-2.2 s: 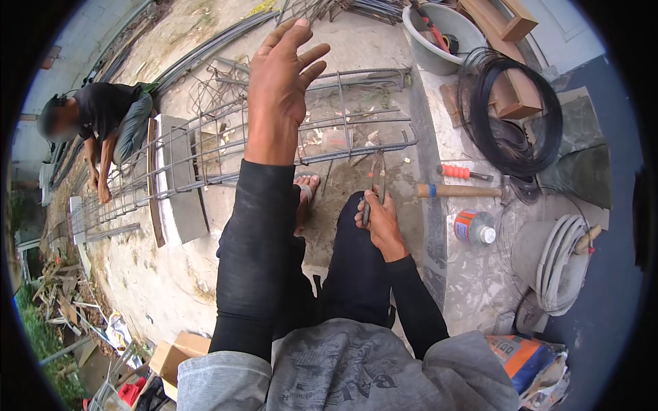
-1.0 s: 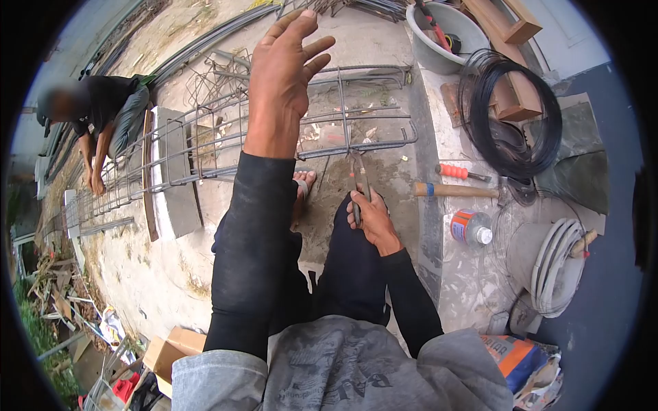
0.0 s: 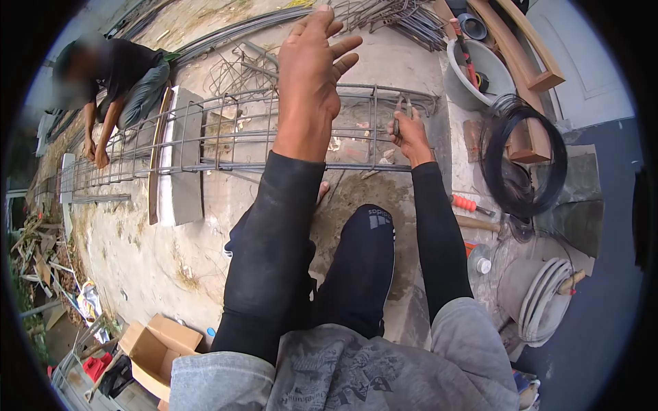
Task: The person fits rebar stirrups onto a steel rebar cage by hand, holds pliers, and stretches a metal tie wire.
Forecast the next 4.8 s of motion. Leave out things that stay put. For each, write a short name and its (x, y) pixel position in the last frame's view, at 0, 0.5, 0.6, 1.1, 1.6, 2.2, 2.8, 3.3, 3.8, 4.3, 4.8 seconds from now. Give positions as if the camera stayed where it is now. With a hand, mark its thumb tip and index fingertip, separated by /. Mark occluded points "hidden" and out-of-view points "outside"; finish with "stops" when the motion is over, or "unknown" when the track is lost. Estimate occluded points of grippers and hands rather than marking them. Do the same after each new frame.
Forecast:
steel pliers: (401, 111) (401, 111) (384, 113) (404, 107) (417, 119) (400, 209) (401, 204) (396, 207) (399, 204) (393, 204) (440, 260)
left hand: (321, 10)/(323, 17) (292, 9)/(295, 12) (267, 10)/(274, 13) (274, 16)/(285, 17) (289, 13)/(300, 15) (301, 15)/(313, 17) (342, 18)/(344, 24) (333, 20)/(335, 24) (336, 15)/(337, 19) (331, 16)/(336, 22) (344, 19)/(348, 24)
right hand: (391, 115)/(393, 107) (394, 109)/(399, 103) (384, 116)/(391, 107) (392, 116)/(394, 107) (407, 126)/(414, 115) (379, 225)/(395, 208) (374, 207)/(392, 196) (382, 213)/(394, 197) (379, 210)/(396, 198) (374, 212)/(389, 198) (410, 278)/(423, 261)

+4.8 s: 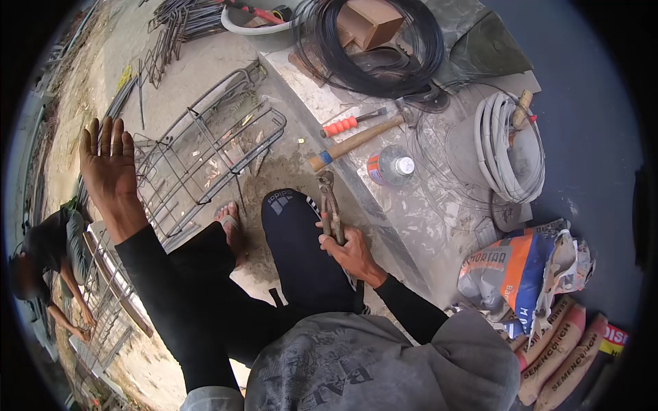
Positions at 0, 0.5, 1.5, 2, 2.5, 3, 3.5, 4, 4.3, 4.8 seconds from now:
steel pliers: (329, 206) (414, 228) (366, 266) (363, 270) stops
thin metal tie wire: hidden hidden hidden hidden hidden hidden (157, 322) (192, 328) (180, 330) (93, 300)
left hand: (85, 132)/(99, 120) (99, 119)/(112, 109) (147, 341)/(147, 330) (162, 282)/(164, 277) (156, 196)/(158, 192) (125, 209)/(127, 205) (165, 275)/(176, 279) (209, 309)/(208, 312) (194, 308)/(197, 312) (84, 297)/(86, 287)
right hand: (324, 238)/(329, 213) (407, 251)/(419, 245) (365, 284)/(378, 273) (360, 282)/(372, 273) (321, 179)/(321, 180) (264, 106)/(269, 102) (273, 85)/(280, 80) (280, 79)/(297, 71) (182, 118)/(201, 94) (129, 302)/(109, 278)

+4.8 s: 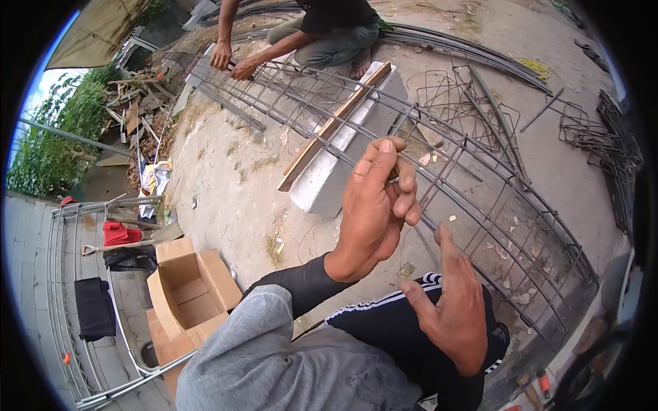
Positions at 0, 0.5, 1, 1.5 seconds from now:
thin metal tie wire: (393, 180) (428, 255) (448, 289) (575, 374)
left hand: (382, 140)/(402, 143) (438, 252)/(450, 187) (378, 272)/(369, 266) (342, 258)/(349, 223)
right hand: (414, 280)/(447, 225) (467, 238)/(452, 227) (609, 303)/(613, 282) unknown

